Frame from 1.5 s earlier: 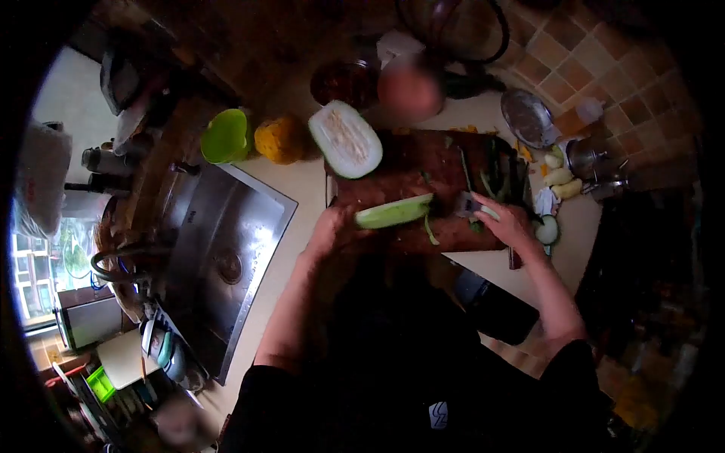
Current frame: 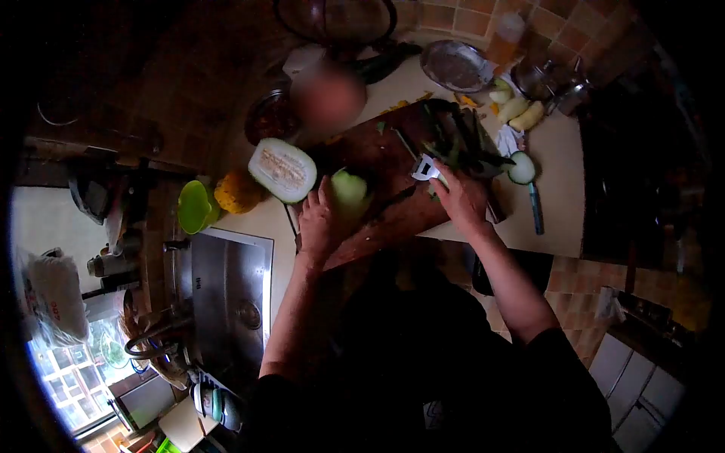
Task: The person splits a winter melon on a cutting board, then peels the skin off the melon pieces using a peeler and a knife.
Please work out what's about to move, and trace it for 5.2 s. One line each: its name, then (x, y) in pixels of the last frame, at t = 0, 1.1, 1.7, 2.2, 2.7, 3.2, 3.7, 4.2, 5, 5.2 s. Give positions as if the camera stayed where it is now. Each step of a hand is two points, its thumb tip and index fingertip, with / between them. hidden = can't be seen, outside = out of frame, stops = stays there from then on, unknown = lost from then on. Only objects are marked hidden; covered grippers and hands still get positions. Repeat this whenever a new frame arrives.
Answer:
pale green peeled winter melon half: (344, 197) (306, 253) (308, 248) (376, 194) (382, 181) stops
metal peeler with pale green handle: (429, 171) (367, 232) (359, 221) (430, 194) (425, 173) (404, 166) (404, 168) (408, 172) (418, 175) (418, 183)
left hand: (355, 214)/(325, 177) (312, 272)/(294, 227) (318, 273)/(284, 234) (372, 227)/(361, 168) (374, 199)/(377, 154) (372, 201)/(375, 164) (379, 211)/(366, 169) (378, 212)/(366, 165) (381, 199)/(380, 163) (381, 193)/(380, 161)
right hand: (432, 184)/(433, 163) (373, 241)/(369, 220) (365, 232)/(366, 210) (433, 191)/(426, 196) (428, 177)/(423, 183) (410, 179)/(408, 163) (409, 178)/(411, 163) (413, 183)/(416, 170) (421, 187)/(425, 174) (419, 200)/(425, 181)

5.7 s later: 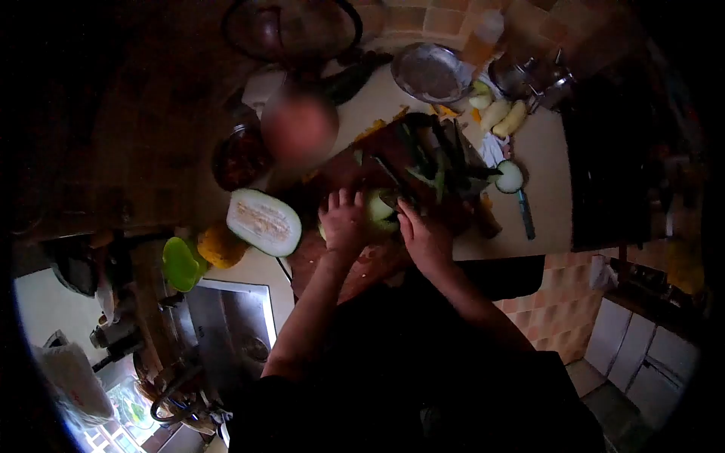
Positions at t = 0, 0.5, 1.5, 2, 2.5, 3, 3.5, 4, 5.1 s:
metal peeler with pale green handle: (394, 202) (394, 210) (402, 217) (403, 223) (398, 214) (396, 218) (397, 202) (407, 211) (373, 185)
left hand: (367, 224)/(357, 191) (360, 226)/(360, 193) (365, 220)/(362, 190) (366, 222)/(362, 191) (366, 219)/(360, 190) (363, 219)/(360, 194) (361, 215)/(358, 191) (370, 227)/(350, 199) (381, 255)/(339, 199)
right hand: (401, 220)/(402, 200) (396, 230)/(402, 212) (405, 233)/(411, 215) (407, 243)/(414, 224) (399, 239)/(408, 218) (398, 242)/(401, 219) (400, 225)/(406, 205) (409, 226)/(414, 210) (364, 229)/(360, 206)

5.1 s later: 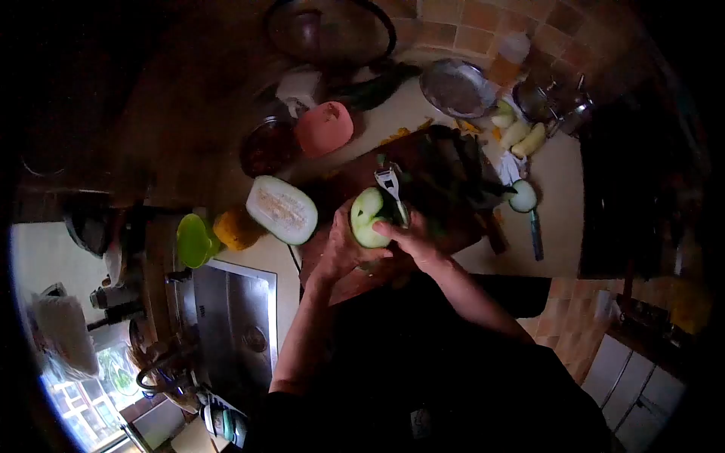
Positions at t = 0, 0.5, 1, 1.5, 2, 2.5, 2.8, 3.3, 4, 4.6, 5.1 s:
pale green peeled winter melon half: (370, 219) (367, 245) (393, 255) (396, 253) (409, 253) (423, 256) (401, 237) (390, 236) (378, 233) (363, 225) (366, 236)
metal peeler with pale green handle: (391, 186) (413, 234) (395, 242) (403, 243) (430, 233) (446, 237) (457, 224) (467, 205) (440, 198) (391, 203) (380, 227)
left hand: (390, 254)/(357, 196) (386, 270)/(364, 228) (397, 275)/(384, 240) (408, 268)/(392, 245) (416, 267)/(395, 251) (429, 271)/(416, 250) (409, 257)/(387, 245) (400, 254)/(379, 242) (385, 242)/(371, 228) (382, 238)/(355, 210) (378, 252)/(365, 224)
right hand: (377, 226)/(376, 205) (401, 251)/(400, 228) (415, 247)/(410, 227) (424, 246)/(415, 223) (447, 236)/(438, 215) (460, 240)/(450, 224) (467, 231)/(462, 215) (475, 210)/(469, 194) (446, 200)/(441, 195) (398, 212)/(394, 200) (402, 230)/(390, 211)

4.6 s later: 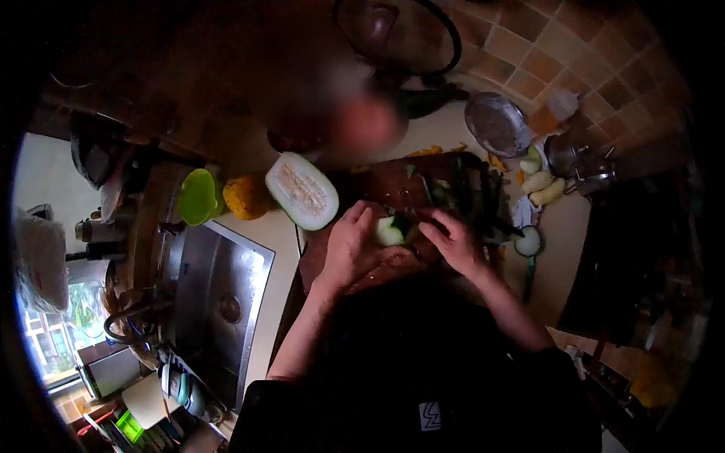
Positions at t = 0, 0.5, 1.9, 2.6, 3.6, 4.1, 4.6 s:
pale green peeled winter melon half: (387, 231) (385, 242) (395, 244) (371, 227) (359, 228) (222, 296) (238, 284)
metal peeler with pale green handle: (417, 217) (407, 238) (432, 230) (388, 227) (451, 230) (450, 231) (391, 253)
left hand: (402, 249)/(384, 215) (392, 260)/(388, 230) (397, 259)/(390, 240) (383, 249)/(373, 216) (347, 238)/(332, 218) (233, 295)/(218, 300) (243, 291)/(234, 287)
right hand: (421, 227)/(420, 215) (425, 247)/(421, 226) (445, 239)/(443, 218) (402, 237)/(405, 219) (459, 241)/(458, 222) (449, 243)/(456, 229) (392, 268)/(401, 251)

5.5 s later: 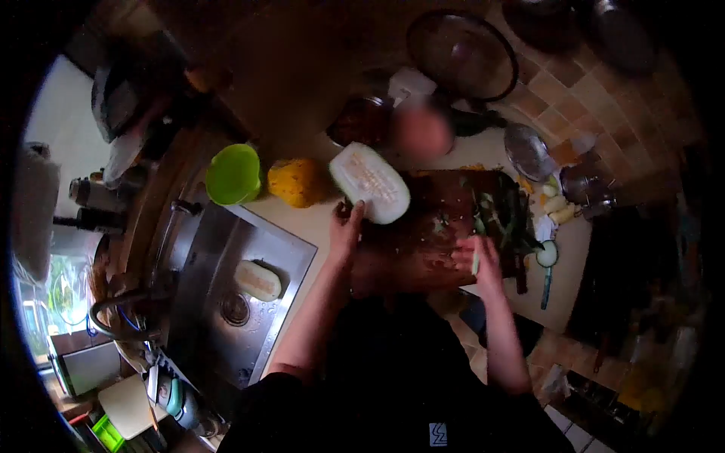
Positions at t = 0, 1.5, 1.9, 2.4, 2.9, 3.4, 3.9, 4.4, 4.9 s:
dark-skinned winter melon half: (369, 182) (441, 233) (426, 236) (446, 221) (453, 218) (453, 221) (453, 224) (411, 201) (415, 198)
metal peeler with pale green handle: (475, 248) (453, 211) (467, 219) (451, 212) (444, 190) (450, 198) (449, 225) (419, 194) (427, 211)
left hand: (359, 203)/(349, 200) (438, 222)/(460, 222) (383, 246)/(401, 241) (430, 222)/(413, 202) (434, 210)/(423, 193) (435, 208)/(427, 194) (433, 209)/(427, 194) (393, 187)/(376, 173) (396, 186)/(381, 173)
right hand: (479, 236)/(468, 237) (455, 229)/(463, 219) (466, 224)/(457, 225) (455, 215)/(453, 207) (450, 200)/(447, 193) (454, 212)/(452, 203) (450, 243)/(451, 229) (423, 211)/(421, 202) (427, 234)/(435, 210)

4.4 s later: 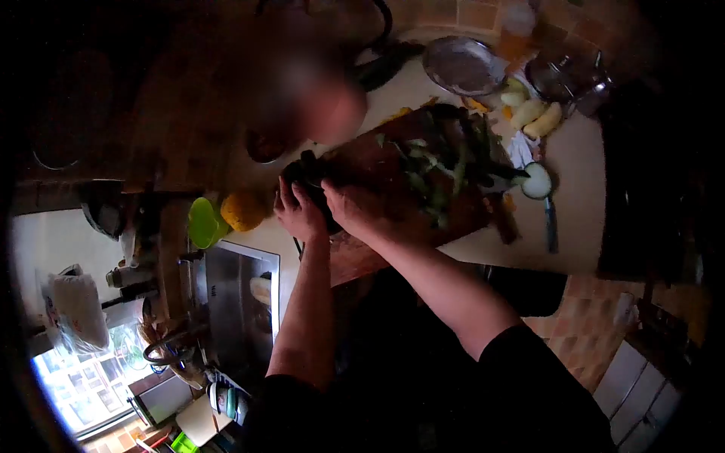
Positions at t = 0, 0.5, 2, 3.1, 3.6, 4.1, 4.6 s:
dark-skinned winter melon half: (310, 193) (310, 191) (313, 198) (303, 186) (343, 218) (328, 209) (322, 210)
metal peeler with pale green handle: (319, 181) (331, 195) (342, 167) (336, 234) (367, 167) (358, 211) (306, 178)
left hand: (296, 185)/(281, 179) (296, 184)/(284, 177) (319, 201)/(288, 174) (309, 179)/(277, 171) (346, 239)/(351, 194) (293, 207)/(294, 195) (305, 201)/(290, 205)
right hand: (329, 196)/(328, 186) (341, 217)/(340, 190) (346, 170)/(347, 172) (337, 245)/(337, 232) (362, 176)/(372, 172) (347, 220)/(361, 214) (318, 179)/(314, 169)

